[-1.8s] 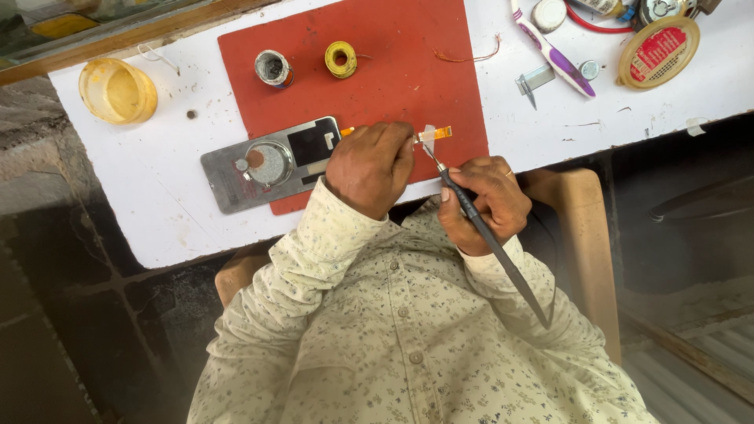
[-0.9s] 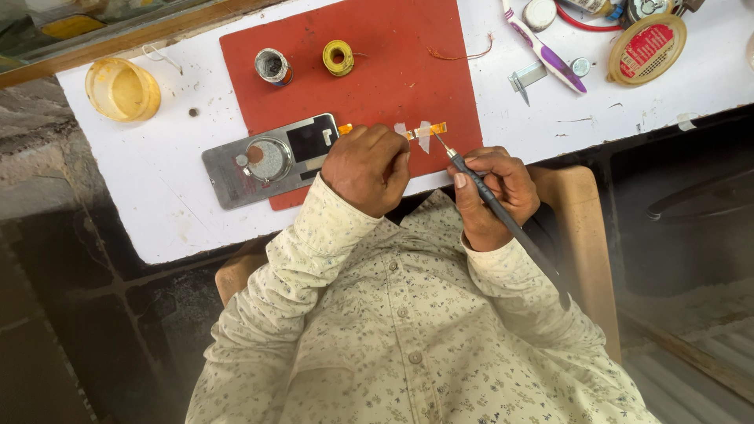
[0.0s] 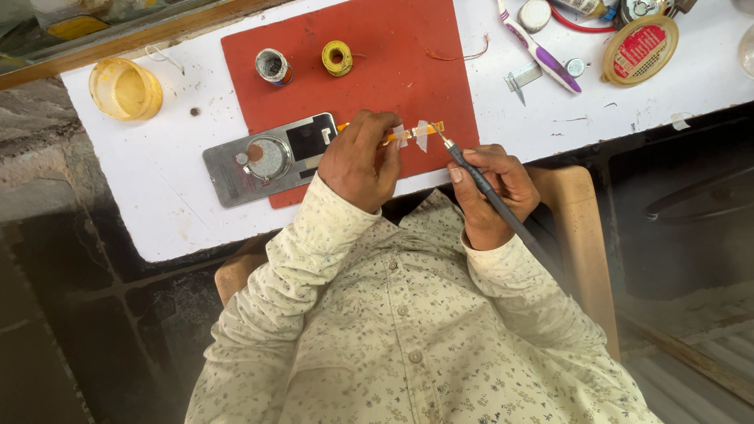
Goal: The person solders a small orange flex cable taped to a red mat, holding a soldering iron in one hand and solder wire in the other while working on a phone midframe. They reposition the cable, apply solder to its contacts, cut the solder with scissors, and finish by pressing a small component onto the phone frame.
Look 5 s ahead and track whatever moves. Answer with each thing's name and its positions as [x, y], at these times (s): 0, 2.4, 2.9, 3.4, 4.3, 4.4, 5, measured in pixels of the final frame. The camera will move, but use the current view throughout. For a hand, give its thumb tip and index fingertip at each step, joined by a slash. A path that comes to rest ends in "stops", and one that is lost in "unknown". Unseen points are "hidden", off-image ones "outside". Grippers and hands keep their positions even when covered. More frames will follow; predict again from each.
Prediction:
gray soldering iron: [483, 186] [376, 121] [374, 121] [380, 111] [380, 111] [383, 108] [385, 107]
yellow-handled scissors: hidden hidden hidden outside [501, 196] [493, 193] [483, 185]
left hand: [395, 142]/[393, 124] [396, 146]/[384, 127] [396, 149]/[384, 146] [400, 140]/[391, 144] stops

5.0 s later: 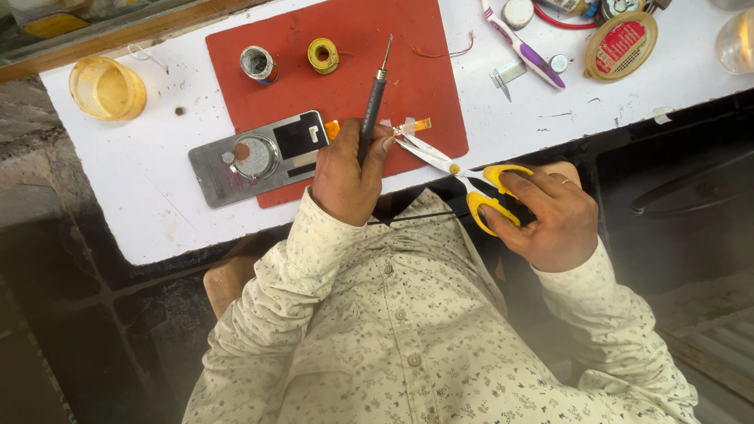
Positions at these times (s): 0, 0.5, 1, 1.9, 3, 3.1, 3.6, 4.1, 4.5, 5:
gray soldering iron: [373, 105] [374, 105] [373, 106] [336, 110] [379, 147] [401, 154] [448, 177] [450, 149] [433, 162] [435, 157]
yellow-handled scissors: [471, 180] [471, 179] [470, 179] [578, 58] [575, 28] stops
left hand: [389, 138]/[379, 139] [391, 137]/[379, 140] [390, 137]/[379, 139] [370, 137]/[368, 138] [422, 168]/[426, 169] [438, 187]/[443, 188] [436, 205]/[444, 206] [411, 203]/[413, 207] [402, 208]/[404, 217] [401, 199]/[386, 158]
right hand: [487, 207]/[504, 173] [488, 206]/[503, 174] [488, 203]/[505, 173] [582, 99]/[614, 80] [409, 219]/[417, 203] [437, 218]/[448, 213] [490, 288]/[474, 226] [444, 201]/[463, 201] [430, 204]/[454, 195] [427, 189]/[447, 197]

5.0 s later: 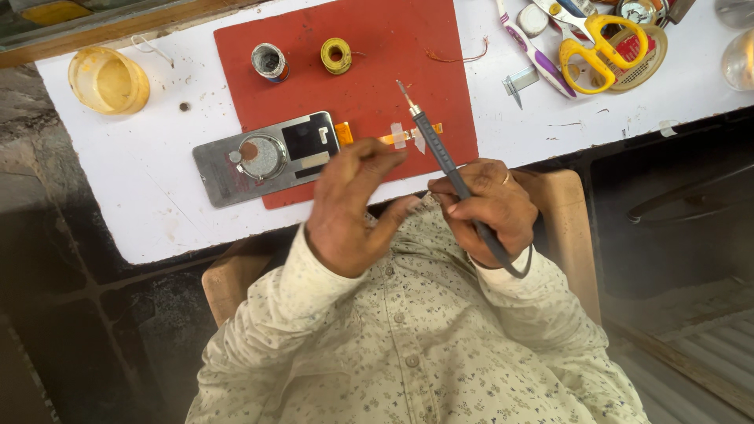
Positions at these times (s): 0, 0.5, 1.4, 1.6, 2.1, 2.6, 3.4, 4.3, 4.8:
gray soldering iron: [445, 163] [440, 171] [506, 146] [523, 134] [512, 141] [512, 143] [505, 148] [441, 78] [438, 78]
left hand: [410, 204]/[397, 163] [424, 205]/[417, 197] [384, 144]/[377, 144] [386, 123]/[380, 120] [384, 101]/[378, 102] [383, 100]/[377, 101] [383, 102]/[376, 101] [346, 164]/[342, 159] [348, 164]/[343, 159]
right hand: [435, 194]/[457, 203] [426, 202]/[449, 206] [520, 184]/[525, 155] [531, 189]/[533, 140] [521, 175]/[519, 144] [530, 180]/[520, 135] [498, 170]/[513, 134] [449, 76]/[449, 65] [445, 75]/[443, 66]

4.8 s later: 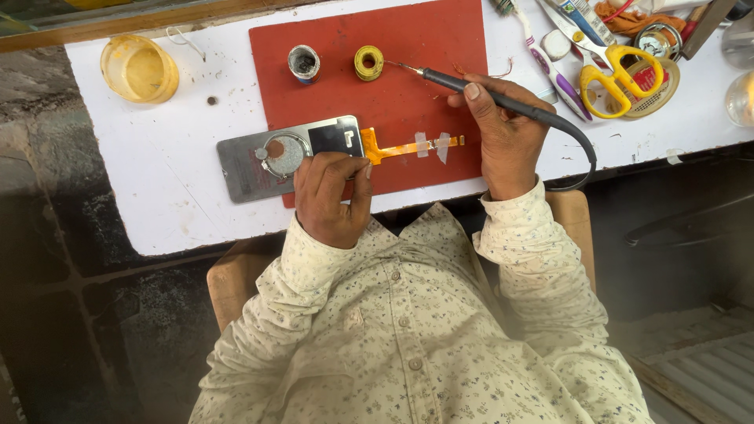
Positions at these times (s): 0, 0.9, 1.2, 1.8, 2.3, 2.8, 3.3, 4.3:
gray soldering iron: [474, 91] [473, 93] [473, 92] [490, 92] [511, 75] [500, 98] stops
right hand: [469, 89]/[466, 80] [469, 92]/[465, 81] [469, 92]/[467, 80] [494, 97]/[491, 81] [527, 83]/[518, 78] [521, 88]/[465, 117] [506, 85]/[505, 72] [588, 33]/[598, 10]

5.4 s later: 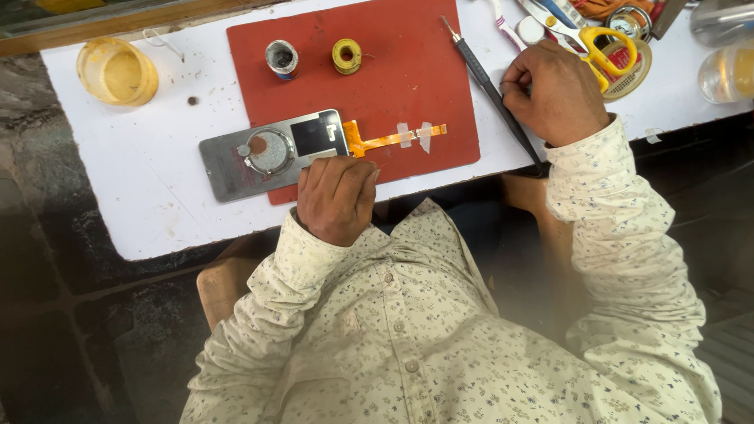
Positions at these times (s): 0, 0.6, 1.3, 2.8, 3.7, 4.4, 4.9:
small scalpel blade: hidden [530, 92] [317, 157] stops
left hand: [372, 173]/[370, 165] [273, 173]/[267, 173] [288, 182]/[281, 180] stops
right hand: [512, 85]/[517, 82] [544, 85]/[545, 79] [326, 162]/[313, 150] [324, 162]/[313, 151] [314, 167]/[306, 160] stops

